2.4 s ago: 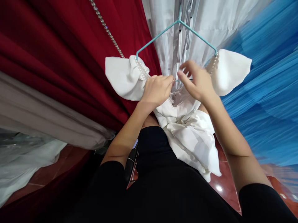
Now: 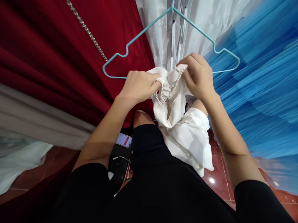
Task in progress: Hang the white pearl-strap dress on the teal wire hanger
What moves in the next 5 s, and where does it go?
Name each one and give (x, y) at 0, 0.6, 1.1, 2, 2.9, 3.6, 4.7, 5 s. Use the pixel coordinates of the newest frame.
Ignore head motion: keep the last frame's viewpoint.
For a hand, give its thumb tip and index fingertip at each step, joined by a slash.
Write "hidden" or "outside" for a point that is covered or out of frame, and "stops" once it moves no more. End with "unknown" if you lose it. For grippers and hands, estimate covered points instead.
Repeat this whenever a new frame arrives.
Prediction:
white pearl-strap dress: (179, 121) (173, 122) (170, 122) (178, 116) (171, 114) (179, 121) stops
teal wire hanger: (172, 48) (173, 50) (173, 50) (173, 50) (170, 48) (171, 50) (162, 47) (176, 48)
left hand: (157, 82)/(154, 87) (124, 89)/(119, 91) (130, 36)/(121, 35) (166, 80)/(165, 85) (78, 47)/(78, 32) (158, 81)/(161, 81) (152, 79)/(155, 80) (157, 82)/(164, 81)
right hand: (183, 71)/(179, 74) (180, 73)/(189, 82) (180, 75)/(188, 85) (236, 46)/(248, 27) (168, 71)/(174, 84) (186, 71)/(184, 63) (228, 69)/(227, 68) (193, 73)/(191, 73)

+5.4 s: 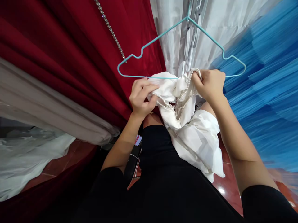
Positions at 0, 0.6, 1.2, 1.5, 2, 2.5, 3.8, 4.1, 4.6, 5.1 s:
white pearl-strap dress: (184, 124) (179, 122) (184, 123) (186, 117) (185, 117) (186, 121) (188, 125) (191, 123) (192, 123) (190, 125)
left hand: (154, 91)/(158, 86) (125, 39)/(120, 34) (174, 81)/(182, 81) (170, 83)/(179, 82) (170, 83)/(179, 82) (173, 85)/(181, 83) (169, 81)/(174, 79) (170, 84)/(174, 83) (167, 85)/(174, 82) (168, 93)/(174, 84)
right hand: (191, 71)/(198, 83) (193, 74)/(202, 85) (200, 78)/(203, 81) (263, 68)/(279, 54) (239, 61)/(236, 54) (185, 76)/(188, 79) (185, 82)/(184, 82) (219, 67)/(217, 56) (219, 90)/(215, 89) (194, 78)/(191, 80)

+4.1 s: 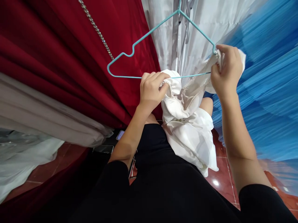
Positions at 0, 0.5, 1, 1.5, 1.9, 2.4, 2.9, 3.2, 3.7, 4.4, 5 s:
white pearl-strap dress: (185, 121) (186, 121) (184, 122) (172, 122) (176, 122) (175, 122) (176, 121) (179, 121) (183, 115) (184, 119) (181, 117)
left hand: (163, 82)/(167, 81) (160, 83)/(167, 80) (161, 91)/(166, 82) (93, 69)/(71, 57) (111, 48)/(120, 26) (107, 51)/(116, 34) (148, 29)/(146, 29) (177, 79)/(181, 81) (173, 82)/(178, 85) (175, 84)/(179, 85) (154, 73)/(162, 62)
right hand: (211, 65)/(208, 54) (211, 88)/(207, 87) (187, 76)/(185, 78) (188, 79)/(183, 75) (190, 80)/(185, 76) (190, 82)/(183, 77) (188, 82)/(183, 77) (187, 85)/(183, 79) (248, 55)/(252, 46) (223, 42)/(218, 31) (175, 72)/(180, 83)

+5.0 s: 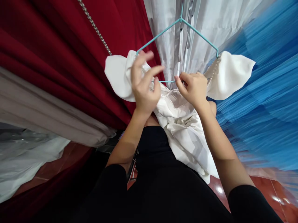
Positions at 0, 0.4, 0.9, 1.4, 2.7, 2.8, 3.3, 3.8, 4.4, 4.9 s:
teal wire hanger: (179, 55) (179, 55) (177, 54) (177, 56) (185, 54) (186, 54) (185, 56) (185, 54) (187, 55) (182, 56)
left hand: (156, 78)/(163, 67) (100, 56)/(101, 37) (160, 91)/(162, 89) (163, 85)/(165, 89) (158, 81)/(163, 74) (148, 85)/(150, 79) (115, 74)/(109, 77) (150, 56)/(149, 54) (171, 85)/(181, 86) (170, 86)/(178, 88)
right hand: (177, 76)/(182, 87) (175, 76)/(181, 86) (173, 77)/(178, 86) (225, 65)/(216, 52) (192, 78)/(197, 86) (192, 79)/(197, 86) (193, 83)/(199, 88) (191, 85)/(197, 91) (195, 84)/(196, 82) (254, 75)/(255, 70)

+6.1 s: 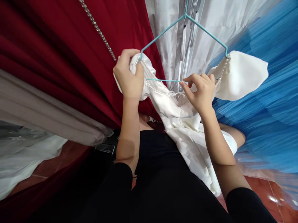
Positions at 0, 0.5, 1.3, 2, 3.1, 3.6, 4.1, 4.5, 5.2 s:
white pearl-strap dress: (184, 123) (185, 125) (195, 127) (195, 128) (179, 130) (180, 133) (177, 136) (177, 135) (174, 134)
teal wire hanger: (184, 52) (181, 54) (184, 54) (177, 55) (186, 55) (183, 56) (179, 58) (176, 57) (178, 57)
left hand: (138, 61)/(136, 52) (134, 86)/(133, 84) (169, 87)/(176, 85) (167, 87)/(173, 85) unknown
right hand: (180, 81)/(184, 85) (179, 79)/(185, 83) (265, 52)/(260, 42) (253, 72)/(251, 68) (191, 82)/(189, 84) (192, 86)/(189, 87) (188, 88)/(184, 89) stops

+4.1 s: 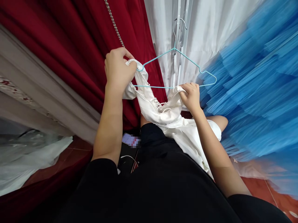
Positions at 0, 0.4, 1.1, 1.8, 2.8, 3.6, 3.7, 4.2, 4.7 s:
white pearl-strap dress: (173, 124) (174, 123) (171, 122) (175, 121) (179, 114) (175, 119) stops
left hand: (131, 65)/(134, 61) (128, 62)/(130, 55) (132, 57)/(135, 51) (138, 64)/(135, 51) (152, 81)/(156, 89) (153, 81)/(159, 90) (153, 80)/(159, 90) (167, 89)/(170, 90) unknown
right hand: (180, 90)/(177, 91) (179, 89)/(176, 91) (180, 90)/(176, 91) (178, 90)/(175, 90) (222, 77)/(225, 73) (205, 65)/(207, 63) (196, 80)/(194, 83) (195, 86)/(190, 89) (200, 85)/(191, 91)

